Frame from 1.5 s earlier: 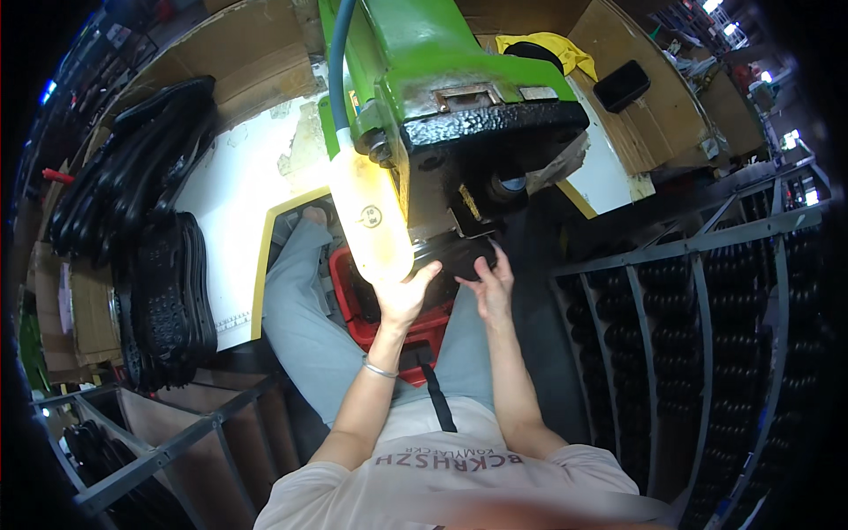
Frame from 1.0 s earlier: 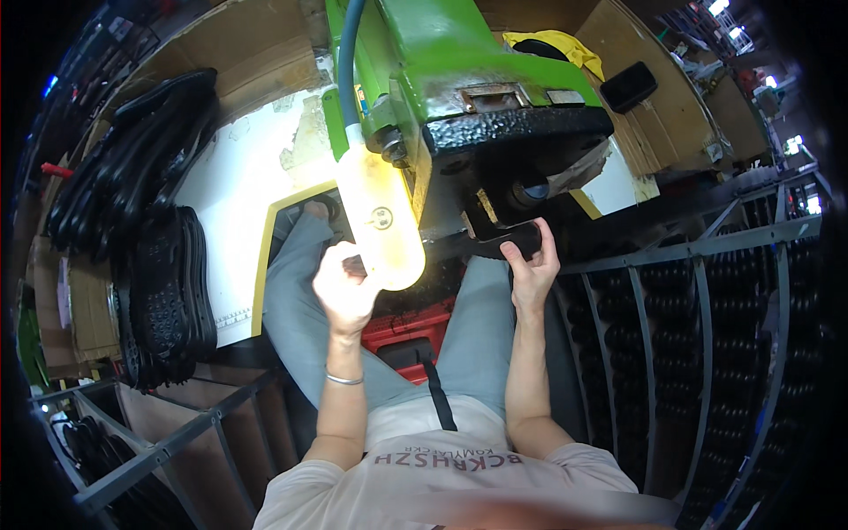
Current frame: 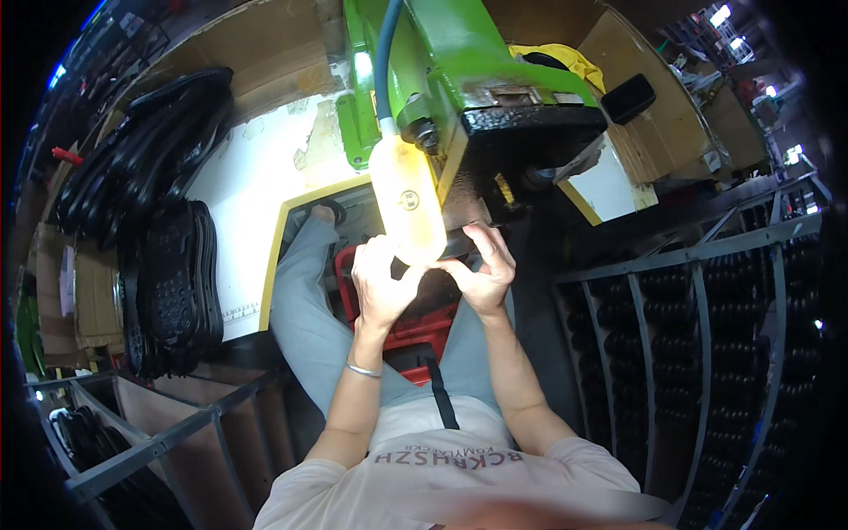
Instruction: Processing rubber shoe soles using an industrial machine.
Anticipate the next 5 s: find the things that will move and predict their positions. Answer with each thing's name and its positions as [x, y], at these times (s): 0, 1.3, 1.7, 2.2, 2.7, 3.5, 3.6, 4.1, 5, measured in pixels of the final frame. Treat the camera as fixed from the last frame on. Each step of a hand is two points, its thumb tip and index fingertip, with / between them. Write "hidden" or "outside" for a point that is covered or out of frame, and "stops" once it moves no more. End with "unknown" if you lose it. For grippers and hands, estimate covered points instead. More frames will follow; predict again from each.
black rubber shoe sole: [435, 254] [404, 266] [545, 300] [560, 124] hidden hidden hidden hidden hidden
black rubber shoe sole: [167, 285] [167, 285] [167, 285] [167, 285] [123, 316] [444, 277] [470, 262] [450, 243] [451, 249]
left hand: [426, 264]/[406, 239] [366, 306]/[338, 285] [423, 320]/[419, 294] [221, 324]/[210, 315] [159, 327]/[132, 323] [404, 322]/[371, 294] [429, 306]/[397, 271] [397, 279]/[370, 252] [417, 265]/[417, 251]
right hand: [436, 258]/[464, 228] [448, 269]/[468, 232] [538, 319]/[561, 307] [552, 185]/[557, 165] [574, 199]/[586, 186] [519, 266]/[532, 217] [542, 252]/[561, 211] [488, 235]/[528, 188] [435, 260]/[469, 226]

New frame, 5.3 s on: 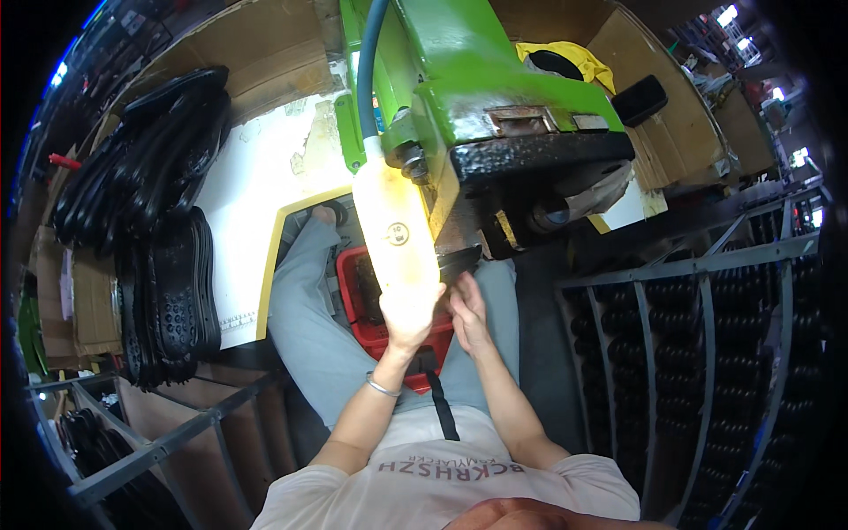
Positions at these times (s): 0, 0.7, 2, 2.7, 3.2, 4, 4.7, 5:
black rubber shoe sole: [448, 265] [459, 269] [409, 280] [446, 269] [450, 270] [466, 269] [414, 286] [538, 250]
left hand: [438, 286]/[423, 266] [454, 274]/[437, 262] [363, 307]/[352, 294] [450, 284]/[428, 261] [440, 287]/[419, 265] [424, 286]/[407, 262] [337, 332]/[316, 323] [460, 347]/[449, 330]
right hand: [455, 292]/[467, 266] [471, 288]/[476, 273] [435, 276]/[462, 245] [459, 287]/[458, 265] [462, 280]/[460, 268] [496, 272]/[508, 258] [467, 270]/[505, 230] [541, 292]/[556, 250]

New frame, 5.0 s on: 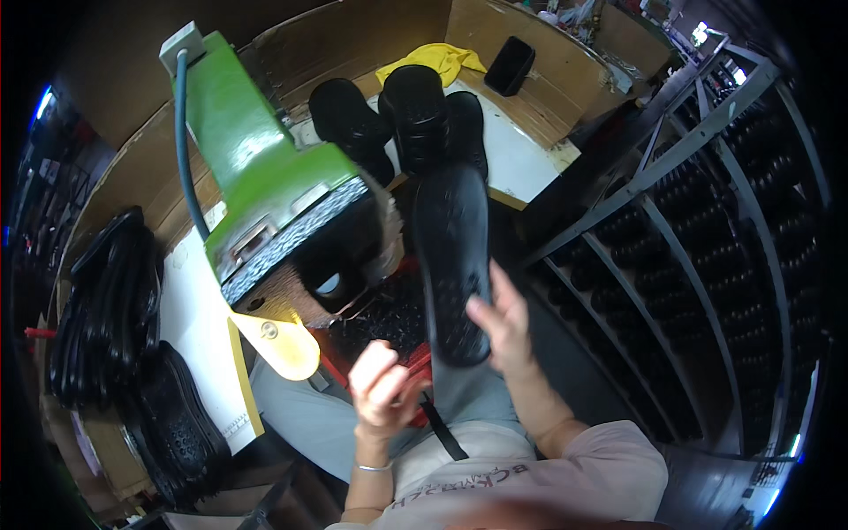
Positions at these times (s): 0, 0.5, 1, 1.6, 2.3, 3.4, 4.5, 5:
black rubber shoe sole: [453, 262] [473, 136] [501, 102] hidden hidden [443, 137] stops
black rubber shoe sole: [180, 417] [180, 417] [176, 421] [383, 309] [328, 348] [388, 305] [404, 289] [407, 282]
left hand: [420, 378]/[397, 370] [210, 440]/[187, 439] [201, 453]/[186, 457] [342, 370]/[312, 353] [298, 395]/[272, 377] [383, 320]/[366, 314] [358, 328]/[336, 311] [400, 308]/[355, 304]
right hand: [471, 300]/[475, 253] [486, 150]/[491, 133] [509, 135]/[513, 123] [434, 272]/[458, 217] [380, 308]/[405, 250] [398, 322]/[385, 304] [456, 264]/[472, 217] [422, 289]/[427, 266]

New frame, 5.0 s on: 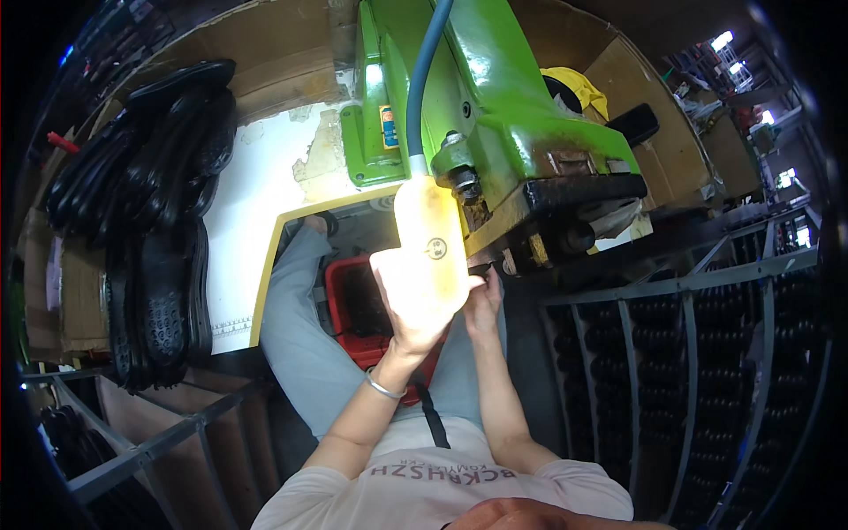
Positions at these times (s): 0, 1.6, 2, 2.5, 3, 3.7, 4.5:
black rubber shoe sole: [472, 265] [461, 280] [455, 280] [475, 278] [400, 291] [451, 276] [460, 283]
left hand: [468, 286]/[427, 262] [428, 286]/[412, 264] [444, 294]/[418, 272] [403, 307]/[370, 279] [355, 319]/[338, 305] [426, 283]/[407, 264] [363, 292]/[336, 273]
right hand: [476, 277]/[486, 259] [446, 281]/[468, 252] [466, 286]/[464, 272] [525, 270]/[545, 256] [430, 282]/[471, 244] [446, 277]/[455, 253] [486, 286]/[526, 258]

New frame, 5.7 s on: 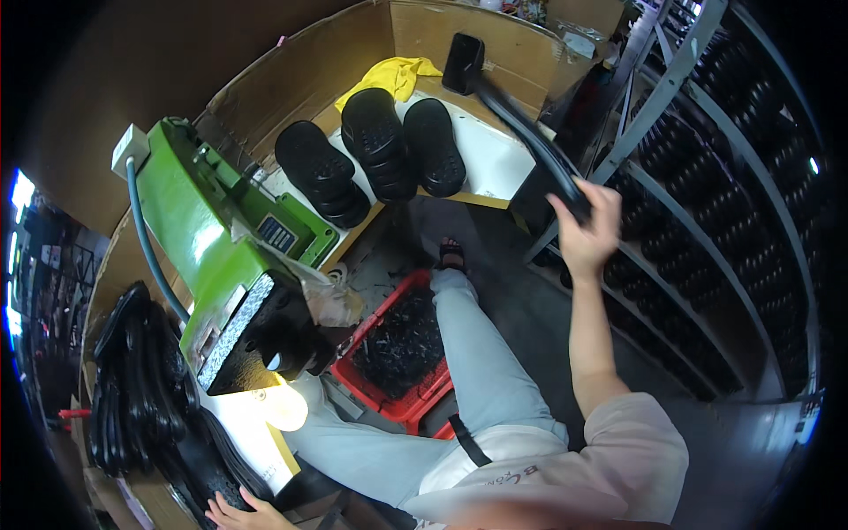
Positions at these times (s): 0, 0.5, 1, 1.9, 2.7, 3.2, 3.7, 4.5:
black rubber shoe sole: [533, 139] [402, 186] [398, 216] stops
black rubber shoe sole: [212, 466] [212, 484] [241, 493] [400, 319] [388, 336] [362, 354] [347, 375] [397, 326]
left hand: [237, 491]/[220, 496] [251, 498]/[241, 500] outside [391, 370]/[353, 371] [378, 378]/[345, 371] [351, 388]/[325, 391] [344, 412]/[321, 417] [388, 342]/[370, 338]
right hand: [548, 199]/[571, 181] [490, 194]/[492, 179] [426, 334]/[419, 313] [441, 239]/[448, 243] [429, 283]/[440, 212] [400, 294]/[410, 234] [372, 348]/[376, 310] [421, 321]/[416, 305]

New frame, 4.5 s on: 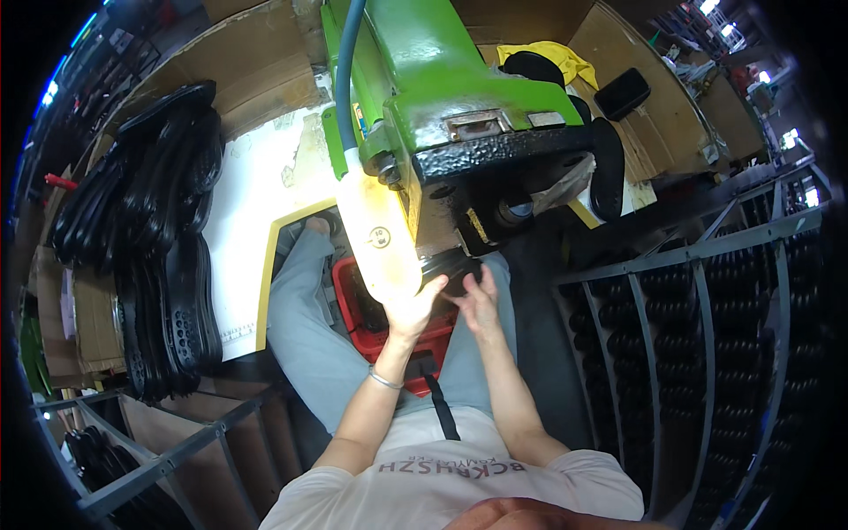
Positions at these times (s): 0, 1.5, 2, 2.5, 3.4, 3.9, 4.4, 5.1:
black rubber shoe sole: [447, 266] [393, 275] [444, 257] [467, 259] [387, 281] [438, 264] [471, 258] [414, 289]
left hand: [434, 275]/[420, 261] [372, 290]/[354, 279] [431, 273]/[418, 255] [433, 272]/[409, 262] [320, 308]/[304, 298] [414, 277]/[394, 254] [435, 279]/[406, 258] [365, 326]/[340, 304]
right hand: [470, 275]/[470, 259] [431, 264]/[461, 228] [439, 261]/[452, 235] [496, 257]/[510, 238] [456, 269]/[486, 233] [430, 276]/[450, 241] [511, 253]/[533, 237] [473, 279]/[504, 241]

